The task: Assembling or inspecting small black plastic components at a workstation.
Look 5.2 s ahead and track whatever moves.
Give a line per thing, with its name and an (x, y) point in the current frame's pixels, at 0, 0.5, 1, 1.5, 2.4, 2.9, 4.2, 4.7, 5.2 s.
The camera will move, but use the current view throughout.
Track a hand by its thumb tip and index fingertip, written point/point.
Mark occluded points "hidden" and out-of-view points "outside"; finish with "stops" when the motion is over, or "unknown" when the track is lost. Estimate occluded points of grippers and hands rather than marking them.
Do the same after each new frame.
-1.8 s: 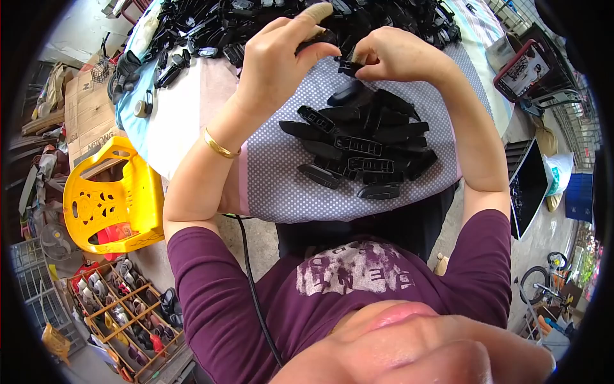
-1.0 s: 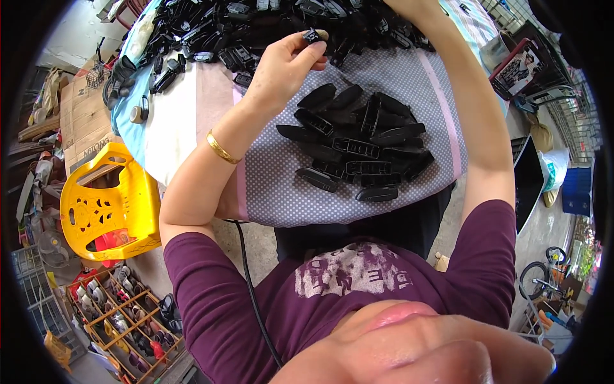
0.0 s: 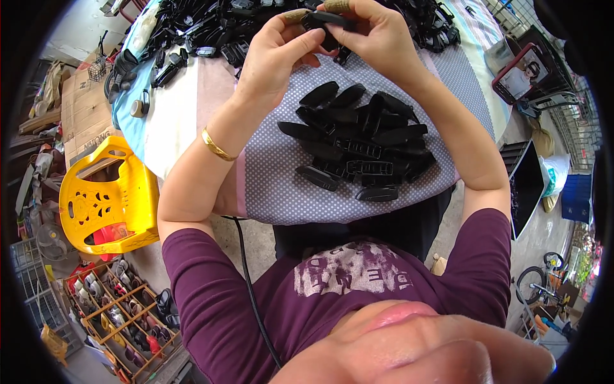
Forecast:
black oval plastic clip: (328, 21) (324, 25) (332, 35) (325, 33) (353, 96) stops
black oval plastic clip: hidden hidden hidden hidden hidden (341, 27) (353, 132) stops
black oval plastic clip: hidden hidden hidden hidden hidden hidden hidden (330, 38) (335, 19)
left hand: (302, 33)/(302, 17) (298, 29)/(298, 10) (315, 33)/(327, 16) (329, 46)/(322, 6) (353, 47)/(342, 30) (321, 27)/(322, 10) (345, 59)/(347, 50) (314, 45)/(324, 28) (319, 26)/(317, 13)
right hand: (330, 30)/(319, 14) (330, 39)/(327, 18) (313, 58)/(322, 50) (366, 32)/(351, 19) (370, 11)/(363, 7) (355, 28)/(349, 19) (332, 54)/(344, 40) (357, 42)/(352, 20) (353, 37)/(342, 9)

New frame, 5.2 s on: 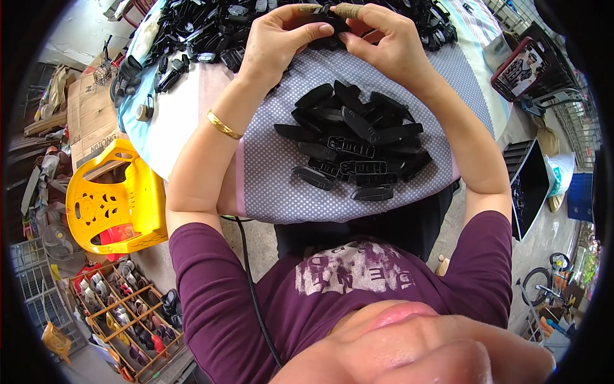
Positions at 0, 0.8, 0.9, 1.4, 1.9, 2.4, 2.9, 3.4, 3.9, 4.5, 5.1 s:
black oval plastic clip: (326, 22) (333, 30) (331, 34) (348, 100) stops
black oval plastic clip: hidden hidden hidden hidden (324, 20) (326, 26) (327, 23) (325, 15) (321, 12) (329, 31) (382, 102)
left hand: (312, 29)/(310, 17) (307, 21)/(321, 10) (312, 24)/(322, 10) (320, 50)/(327, 37) (308, 30)/(307, 12) (306, 22)/(309, 8) (310, 22)/(309, 5) (303, 16)/outside (296, 17)/outside (352, 36)/(349, 20) (395, 122)/(392, 97)
right hand: (344, 39)/(332, 11) (330, 55)/(331, 39) (335, 59)/(329, 43) outside (333, 11)/(316, 6) (329, 10)/(316, 6) (331, 12)/(316, 10) (316, 32)/(310, 17) (311, 34)/(305, 23) (316, 65)/outside outside

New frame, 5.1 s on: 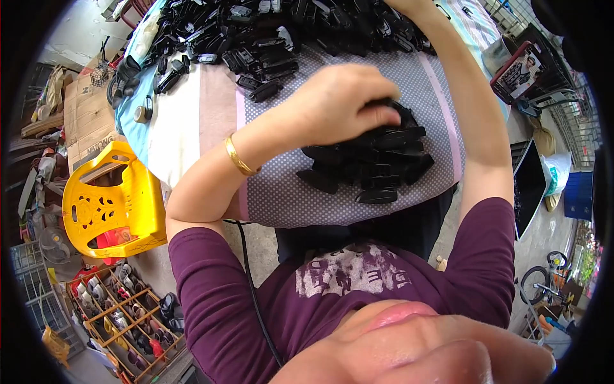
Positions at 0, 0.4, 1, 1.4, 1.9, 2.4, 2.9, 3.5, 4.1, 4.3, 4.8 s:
black oval plastic clip: (382, 106) (385, 137) stops
black oval plastic clip: hidden hidden (324, 24) (317, 28) (320, 27) (350, 102) stops
black oval plastic clip: hidden hidden hidden hidden hidden hidden hidden (297, 40) (317, 18) (320, 25) (321, 20)
left hand: (394, 126)/(390, 101) (327, 55)/(340, 43) (312, 31)/(308, 14) (308, 26)/(306, 11) (300, 15)/(312, 8) (296, 54)/(303, 35) (284, 17)/(287, 15) (266, 3)/(296, 30) (298, 20)/(304, 10) (295, 30)/(308, 10) (294, 23)/(310, 6)
right hand: outside outside (330, 18)/(321, 22) (321, 31)/(321, 34) (310, 50)/(310, 27) (312, 53)/(312, 37) (329, 22)/(320, 11) (321, 40)/(303, 27) (334, 20)/(322, 12) (331, 21)/(320, 12) (308, 46)/(304, 33)

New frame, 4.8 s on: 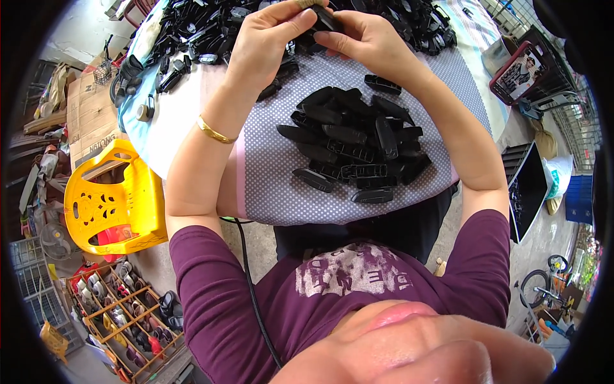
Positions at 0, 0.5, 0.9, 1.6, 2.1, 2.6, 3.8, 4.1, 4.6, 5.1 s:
black oval plastic clip: (326, 19) (349, 54) (354, 100) (354, 100) (354, 100) (354, 100) (354, 100) (354, 100) (354, 100) hidden
black oval plastic clip: hidden hidden hidden hidden hidden (316, 26) (319, 39) (318, 33) (335, 68) (357, 98)
left hand: (299, 22)/(315, 5) (349, 76)/(356, 47) (322, 90)/(316, 70) (288, 39)/(289, 30) (298, 51)/(313, 29) (307, 38)/(305, 26) (301, 35)/(302, 22) (297, 34)/(305, 22) (300, 41)/(300, 24) (295, 69)/(290, 55)
right hand: (312, 44)/(309, 32) (333, 42)/(318, 25) (321, 57)/(328, 51) (335, 10)/outside (326, 14)/(321, 7) (325, 35)/(316, 16) (315, 50)/(315, 32) (306, 54)/(310, 38) (346, 75)/(340, 64) (304, 52)/(301, 45)

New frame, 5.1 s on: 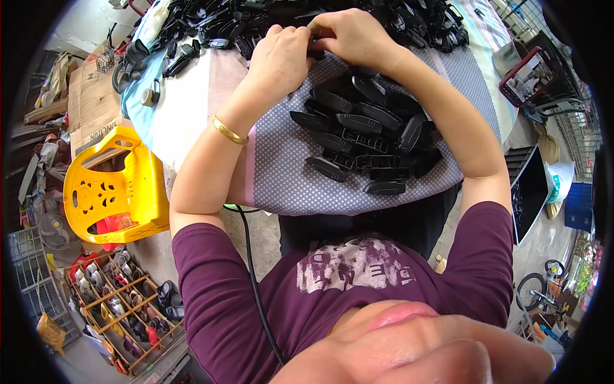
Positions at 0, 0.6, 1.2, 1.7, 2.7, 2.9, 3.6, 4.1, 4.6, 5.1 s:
black oval plastic clip: (412, 133) (412, 133) (412, 133) (412, 133) (412, 133) (419, 151) hidden hidden hidden hidden
black oval plastic clip: hidden hidden (338, 10) (325, 10) (346, 74) (370, 84) (376, 88) stops
black oval plastic clip: hidden hidden hidden hidden hidden hidden (313, 33) (329, 27) (333, 26) (359, 85)
left hand: (307, 58)/(302, 44) (300, 56)/(314, 29) (300, 22)/(299, 0) (297, 16)/outside (285, 78)/(293, 54) (307, 54)/(319, 35) (319, 30)/(317, 16) (322, 33)/(322, 17) (314, 21)/(325, 9) (363, 89)/(380, 56)
right hand: (317, 41)/(313, 35) (314, 39)/(313, 26) (346, 7)/(332, 16) (338, 8)/(322, 19) (351, 82)/(326, 70) (365, 90)/(347, 80) (342, 11)/(341, 9) (335, 25)/(323, 21) (322, 45)/(327, 33) outside

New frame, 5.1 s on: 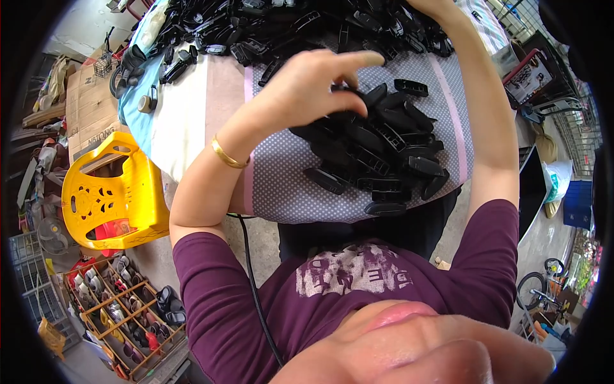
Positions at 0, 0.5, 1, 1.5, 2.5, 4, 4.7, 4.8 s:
black oval plastic clip: (347, 93) (349, 108) (349, 108) (349, 108) hidden hidden hidden hidden
black oval plastic clip: hidden (310, 46) (325, 35) (321, 39) (355, 109) hidden hidden hidden
left hand: (352, 97)/(368, 62) (304, 47)/(309, 29) (308, 41)/(300, 20) (290, 34)/(291, 15) (332, 63)/(329, 14) (330, 33)/(329, 12) (318, 25)/(324, 14) (316, 25)/(324, 14)
right hand: outside outside (324, 33)/(310, 36) (326, 35)/(318, 30) outside (344, 36)/(332, 18) (330, 49)/(332, 23) (336, 49)/(333, 29)

